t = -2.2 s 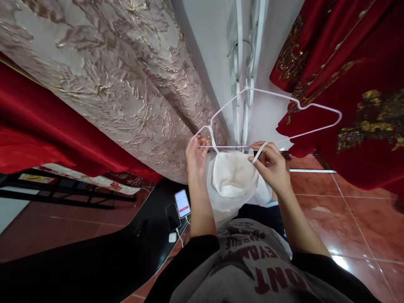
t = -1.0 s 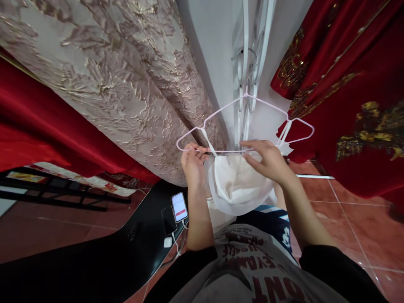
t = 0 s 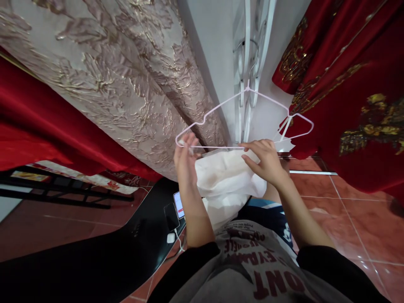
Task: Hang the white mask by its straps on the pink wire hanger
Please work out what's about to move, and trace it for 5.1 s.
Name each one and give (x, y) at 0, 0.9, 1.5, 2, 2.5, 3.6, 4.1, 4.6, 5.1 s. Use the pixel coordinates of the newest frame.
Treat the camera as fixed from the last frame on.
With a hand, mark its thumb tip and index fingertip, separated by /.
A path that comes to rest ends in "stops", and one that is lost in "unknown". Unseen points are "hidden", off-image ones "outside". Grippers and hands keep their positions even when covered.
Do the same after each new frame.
white mask with straps: (227, 175) (250, 171) (245, 180) (229, 177) (237, 180) (248, 178) (241, 175) (229, 173) (243, 174)
left hand: (185, 140)/(186, 137) (200, 135)/(206, 154) (202, 140)/(205, 152) (179, 152)/(178, 143) (203, 122)/(206, 134) (218, 145)/(212, 146) (220, 153)/(218, 151) (170, 137)/(165, 131) (207, 140)/(212, 146)
right hand: (243, 155)/(237, 148) (302, 118)/(306, 108) (264, 147)/(263, 144) (253, 152)/(248, 142) (253, 152)/(250, 147) (293, 123)/(295, 114) (241, 155)/(240, 147) (241, 155)/(239, 149) (271, 144)/(267, 136)

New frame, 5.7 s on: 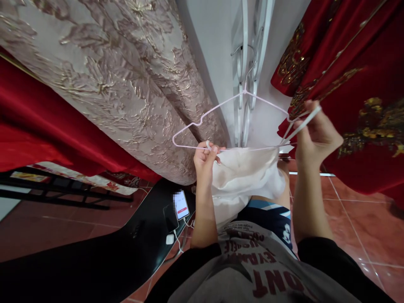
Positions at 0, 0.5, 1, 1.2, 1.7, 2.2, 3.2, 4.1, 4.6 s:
pink wire hanger: (242, 122) (241, 123) (248, 123) (252, 124) (251, 123) (252, 124) (246, 124) stops
white mask with straps: (246, 172) (251, 170) (234, 177) (228, 177) (229, 178) (235, 180) (240, 177) (237, 175) (233, 171)
left hand: (218, 146)/(212, 147) (222, 151)/(211, 146) (208, 150)/(204, 145) (174, 149)/(174, 144) (200, 152)/(196, 134) (208, 132)/(205, 136) (204, 140)/(205, 146) (210, 143)/(212, 136) (193, 131)/(181, 118)
right hand: (294, 123)/(305, 108) (336, 118)/(338, 112) (251, 147)/(251, 138) (257, 147)/(258, 135) (254, 150)/(255, 138) (250, 154)/(249, 146) (290, 131)/(302, 115) (244, 153)/(239, 143) (244, 160)/(238, 146)

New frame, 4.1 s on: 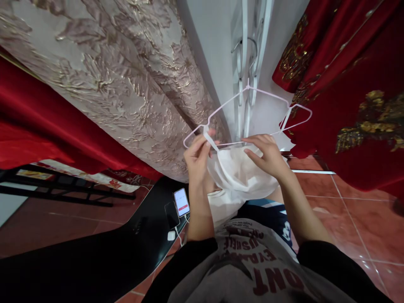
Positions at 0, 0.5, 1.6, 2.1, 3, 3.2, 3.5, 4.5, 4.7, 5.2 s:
pink wire hanger: (248, 119) (247, 119) (240, 119) (244, 119) (247, 120) (246, 118) (247, 119) (249, 119) (246, 120) (240, 121)
white mask with straps: (237, 173) (233, 169) (243, 167) (232, 176) (233, 176) (235, 174) (253, 171) (239, 174) (226, 174) (239, 175)
left hand: (209, 140)/(211, 134) (193, 129)/(180, 115) (190, 134)/(200, 142) (193, 145)/(198, 140) (192, 128)/(192, 131) (199, 138)/(203, 144) (195, 135)/(201, 144) (166, 138)/(182, 126) (179, 138)/(174, 131) (189, 143)/(199, 147)
right hand: (244, 150)/(239, 140) (243, 158)/(238, 144) (318, 116)/(326, 108) (245, 155)/(246, 140) (246, 156)/(245, 141) (256, 153)/(264, 133) (296, 132)/(308, 120) (245, 155)/(241, 146) (243, 158)/(238, 146) (279, 138)/(278, 138)

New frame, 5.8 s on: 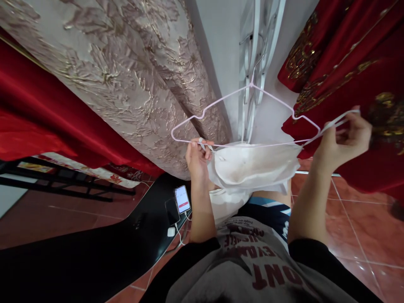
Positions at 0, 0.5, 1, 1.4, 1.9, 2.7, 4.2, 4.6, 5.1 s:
pink wire hanger: (248, 118) (260, 120) (257, 118) (259, 118) (257, 119) (259, 117) (261, 119) (250, 118) (250, 118)
white mask with straps: (254, 167) (247, 177) (242, 174) (235, 172) (229, 174) (239, 173) (239, 171) (248, 171) (248, 167)
left hand: (195, 140)/(203, 146) (199, 136)/(207, 145) (204, 140)/(211, 146) (187, 139)/(183, 135) (185, 140)/(178, 131) (210, 134)/(213, 138) (184, 139)/(178, 129) (202, 139)/(209, 147) (198, 134)/(205, 145)
right hand: (327, 125)/(342, 118) (296, 149)/(301, 135) (268, 153)/(270, 140) (268, 145)/(272, 133) (267, 146)/(274, 132) (258, 156)/(267, 137) (256, 154)/(254, 144) (284, 146)/(291, 133) (306, 123)/(326, 104)

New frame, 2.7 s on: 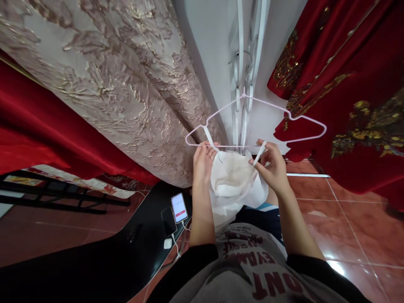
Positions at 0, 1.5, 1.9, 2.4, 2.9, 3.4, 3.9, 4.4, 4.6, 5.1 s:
pink wire hanger: (250, 124) (252, 125) (241, 125) (241, 124) (248, 125) (251, 125) (252, 124) (244, 125) stops
white mask with straps: (234, 178) (233, 175) (242, 176) (242, 172) (234, 182) (225, 183) (233, 179) (253, 172) (242, 175) (229, 176)
left hand: (204, 141)/(207, 144) (179, 146)/(173, 137) (196, 146)/(204, 153) (192, 141)/(200, 151) (204, 148)/(210, 151) (203, 149)/(194, 136) (199, 140)/(202, 144) (188, 139)/(191, 147) (191, 139)/(193, 148) (194, 145)/(200, 149)
right hand: (252, 160)/(259, 142) (250, 159)/(247, 149) (275, 150)/(281, 137) (294, 128)/(310, 110) (252, 157)/(250, 146) (254, 159)/(253, 146) (249, 161)/(250, 148) (287, 152)/(312, 122) (279, 145)/(287, 124) (239, 167)/(234, 147)

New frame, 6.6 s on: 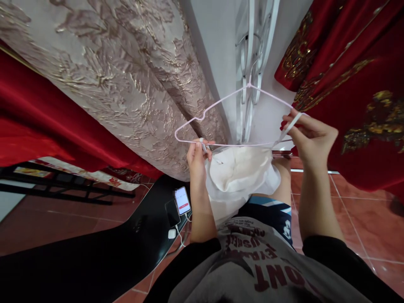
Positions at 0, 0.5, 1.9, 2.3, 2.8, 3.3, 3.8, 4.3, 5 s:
white mask with straps: (242, 171) (247, 167) (237, 178) (236, 174) (245, 173) (239, 170) (232, 172) (245, 170) (252, 173)
left hand: (200, 140)/(205, 146) (198, 140)/(204, 145) (202, 129)/(204, 134) (198, 136)/(202, 143) (193, 138)/(197, 144) (208, 144)/(211, 147) (172, 146)/(169, 136) (200, 139)/(205, 144) (204, 140)/(207, 145)
right hand: (281, 128)/(288, 115) (304, 132)/(329, 110) (256, 155)/(263, 141) (263, 157)/(275, 141) (298, 128)/(311, 117) (243, 158)/(241, 152) (248, 155)/(245, 153) (288, 139)/(290, 129) (308, 142)/(312, 138)

